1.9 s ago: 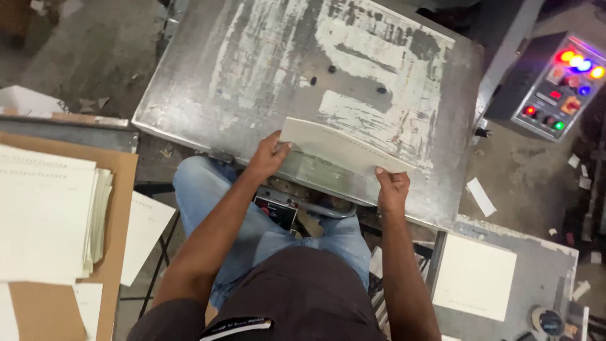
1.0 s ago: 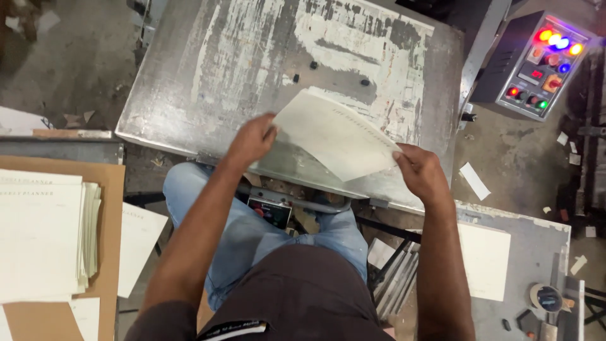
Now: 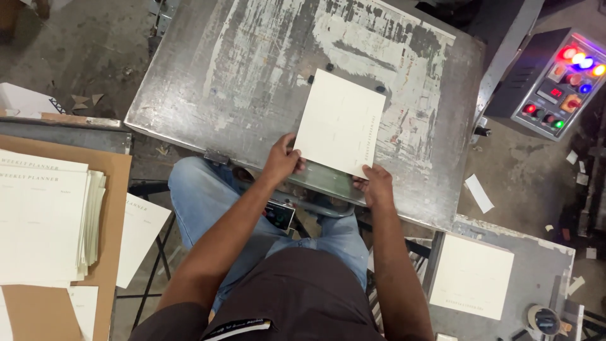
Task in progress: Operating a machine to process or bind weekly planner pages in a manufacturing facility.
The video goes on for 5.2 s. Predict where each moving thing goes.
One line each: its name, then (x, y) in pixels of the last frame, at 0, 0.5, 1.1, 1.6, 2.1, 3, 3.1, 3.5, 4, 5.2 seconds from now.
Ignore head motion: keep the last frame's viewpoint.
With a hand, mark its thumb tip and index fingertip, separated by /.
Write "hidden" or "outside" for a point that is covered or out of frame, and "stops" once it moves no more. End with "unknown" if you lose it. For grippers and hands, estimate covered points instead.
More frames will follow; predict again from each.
white weekly planner sheets: (341, 123) (340, 123) (341, 124) (342, 118) (339, 118) (346, 104) (357, 88) hidden hidden (347, 114)
left hand: (298, 151)/(297, 137) (299, 155)/(299, 134) (298, 157)/(297, 136) (285, 170)/(287, 167) (288, 216)/(291, 207) (296, 221)/(294, 209) (297, 224)/(296, 211) (295, 218)/(301, 209) (296, 211)/(300, 207) (302, 209)/(309, 199)
right hand: (364, 166)/(359, 164) (368, 161)/(370, 155) (367, 161)/(368, 155) (371, 156)/(376, 150) (361, 148)/(368, 142) (372, 129)/(381, 132) (387, 110)/(405, 110) (382, 129)/(387, 120) (386, 243)/(387, 237) (342, 214)/(342, 205)

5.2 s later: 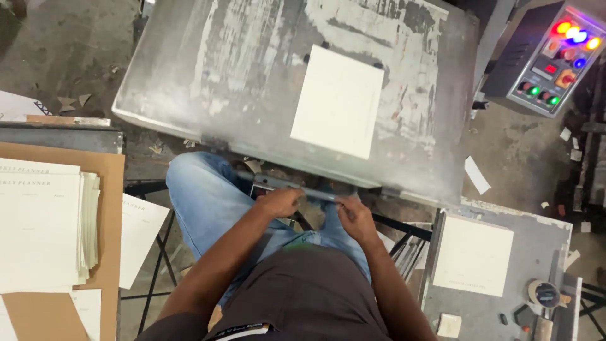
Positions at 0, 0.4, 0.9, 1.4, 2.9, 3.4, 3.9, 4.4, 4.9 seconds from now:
white weekly planner sheets: (338, 101) (338, 101) (337, 105) (339, 106) (38, 132) outside hidden hidden hidden
white weekly planner sheets: (473, 256) (473, 256) (473, 256) (473, 256) (473, 256) (473, 256) (473, 256) (476, 247) (450, 242)
left hand: (297, 204)/(303, 193) (286, 157)/(287, 133) (284, 157)/(286, 135) (285, 154)/(285, 128) (84, 199)/(84, 192) (36, 256)/(40, 258) (99, 191)/(100, 188) (210, 183)/(208, 176) (233, 194)/(234, 186)
right hand: (338, 207)/(337, 199) (384, 161)/(381, 157) (375, 144)/(368, 152) (368, 148)/(364, 143) (298, 156)/(294, 146) (302, 172)/(300, 164) (394, 194)/(398, 191) (426, 243)/(454, 238) (446, 248)/(452, 244)

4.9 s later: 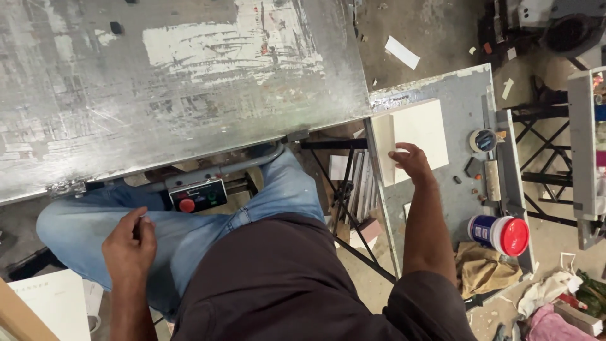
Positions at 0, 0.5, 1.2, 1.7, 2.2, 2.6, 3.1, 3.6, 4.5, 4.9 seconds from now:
white weekly planner sheets: (390, 147) (409, 73) (196, 129) (212, 102) (203, 94) (206, 106) (200, 106) (189, 95) (203, 82) (197, 77)
left hand: (146, 218)/(143, 209) (186, 198)/(189, 189) (214, 168)/(227, 164) (204, 158)/(203, 155) (149, 97)/(142, 88) (161, 123)/(158, 110) (159, 127)/(158, 119) (135, 113)/(127, 98) (191, 135)/(182, 122) (186, 133)/(175, 113)
right hand: (391, 154)/(396, 146) (406, 114)/(405, 113) (258, 170)/(259, 154) (275, 119)/(275, 101) (276, 101)/(273, 91) (272, 103)/(273, 86) (280, 91)/(281, 57) (287, 88)/(283, 80) (274, 111)/(270, 108) (268, 107)/(268, 94)

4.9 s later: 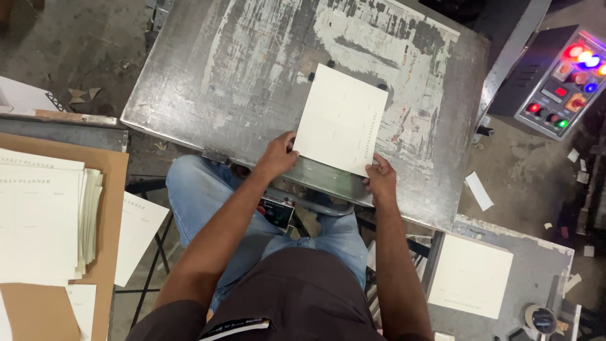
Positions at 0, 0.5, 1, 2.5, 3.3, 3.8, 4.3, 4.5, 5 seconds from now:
white weekly planner sheets: (341, 120) (339, 117) (339, 118) (333, 109) hidden hidden hidden hidden (335, 118)
left hand: (298, 151)/(298, 133) (295, 153)/(293, 132) (294, 154)/(292, 132) (282, 222)/(276, 214) (290, 222)/(293, 212) (291, 211)/(293, 204) (291, 211)/(293, 207) (290, 213)/(293, 207) (295, 210)/(302, 203)
right hand: (367, 165)/(371, 155) (356, 174)/(365, 153) (355, 177)/(365, 153) (349, 163)/(365, 147) (379, 130)/(386, 122) (383, 250)/(385, 252) (370, 226)/(374, 225) (360, 220)/(363, 216) (342, 207)/(343, 202)

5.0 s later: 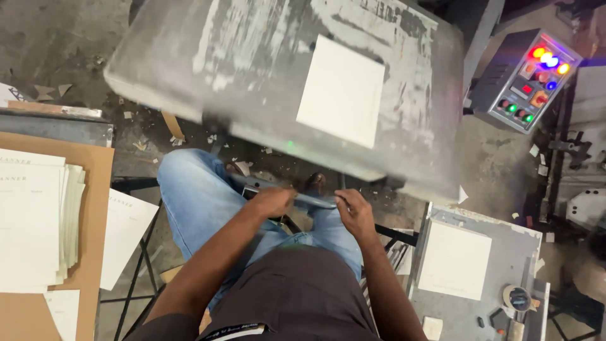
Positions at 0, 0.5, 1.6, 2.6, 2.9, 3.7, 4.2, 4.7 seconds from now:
white weekly planner sheets: (342, 91) (342, 91) (333, 106) (321, 134) (300, 135) outside (45, 224) (45, 224)
white weekly planner sheets: (455, 260) (455, 260) (455, 260) (455, 260) (455, 260) (455, 260) (455, 260) (474, 245)
left hand: (289, 204)/(294, 197) (283, 159)/(290, 139) (281, 159)/(288, 138) (280, 154)/(277, 147) (268, 158)/(269, 153) (25, 236)/(22, 231) (132, 158)/(130, 159) (107, 185)/(110, 187)
right hand: (337, 198)/(338, 193) (370, 160)/(372, 157) (367, 146)/(363, 154) (353, 175)/(350, 167) (340, 173)/(336, 163) (329, 161)/(325, 153) (357, 169)/(355, 163) (423, 235)/(450, 231)

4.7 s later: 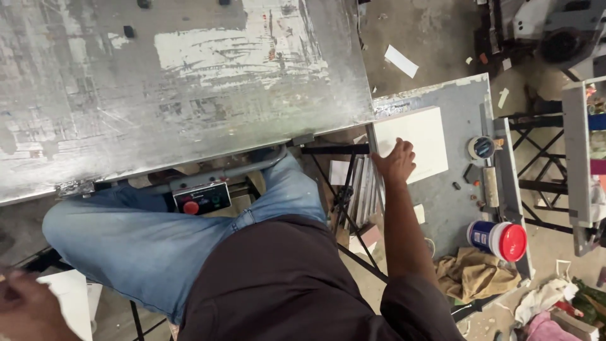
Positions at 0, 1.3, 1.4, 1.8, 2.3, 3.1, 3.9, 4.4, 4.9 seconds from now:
white weekly planner sheets: (414, 146) (427, 122) (402, 78) (169, 155) (201, 143) (205, 105) (200, 120) (191, 125) (233, 89)
left hand: (22, 285)/(30, 282) (159, 215)/(157, 204) (185, 200)/(186, 190) (210, 165)/(228, 165) (235, 169)/(246, 166) (172, 104)/(169, 98) (179, 133)/(178, 123) (173, 128)/(170, 118) (213, 141)/(204, 132)
right hand: (373, 154)/(396, 137) (431, 132)/(430, 136) (409, 119)/(406, 120) (263, 163)/(253, 157) (282, 146)/(278, 136) (292, 103)/(292, 90) (296, 100)/(298, 75) (302, 91)/(299, 82) (303, 111)/(298, 108)

